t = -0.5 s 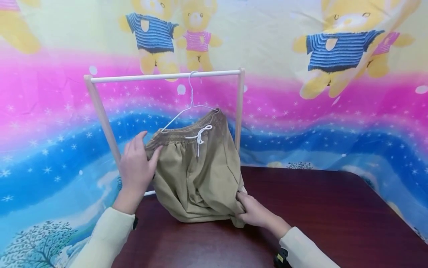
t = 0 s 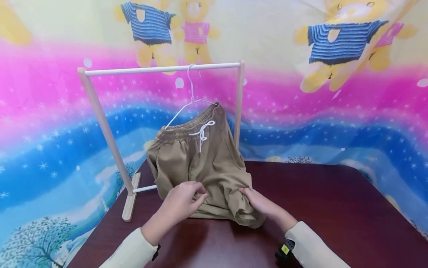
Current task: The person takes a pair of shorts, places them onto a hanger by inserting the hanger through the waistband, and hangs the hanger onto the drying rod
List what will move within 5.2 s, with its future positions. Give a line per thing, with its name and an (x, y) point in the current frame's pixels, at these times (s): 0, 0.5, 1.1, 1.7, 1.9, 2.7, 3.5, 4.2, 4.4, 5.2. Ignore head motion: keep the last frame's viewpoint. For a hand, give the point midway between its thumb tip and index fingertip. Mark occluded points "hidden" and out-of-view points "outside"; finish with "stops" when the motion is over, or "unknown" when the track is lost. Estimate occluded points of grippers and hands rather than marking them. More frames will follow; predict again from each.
left hand: (207, 195) (226, 207) (221, 186) (232, 197) (235, 200) (237, 195) (227, 192) (232, 193) (245, 212) (234, 196)
right hand: (241, 193) (252, 180) (257, 180) (284, 172) (286, 176) (286, 180) (290, 174) (293, 176) (291, 176) (298, 175)

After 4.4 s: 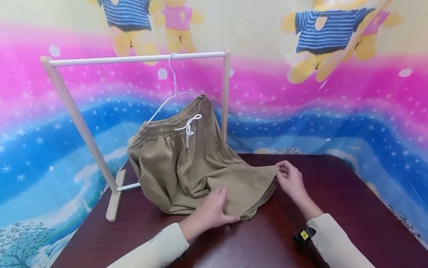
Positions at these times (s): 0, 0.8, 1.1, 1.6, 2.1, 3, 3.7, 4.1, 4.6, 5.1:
left hand: (234, 207) (222, 192) (221, 184) (223, 197) (247, 220) (212, 185) (213, 190) (191, 174) (204, 178) (198, 179)
right hand: (280, 169) (286, 168) (283, 166) (290, 162) (289, 161) (241, 204) (240, 195) (247, 206) (244, 186) (249, 174)

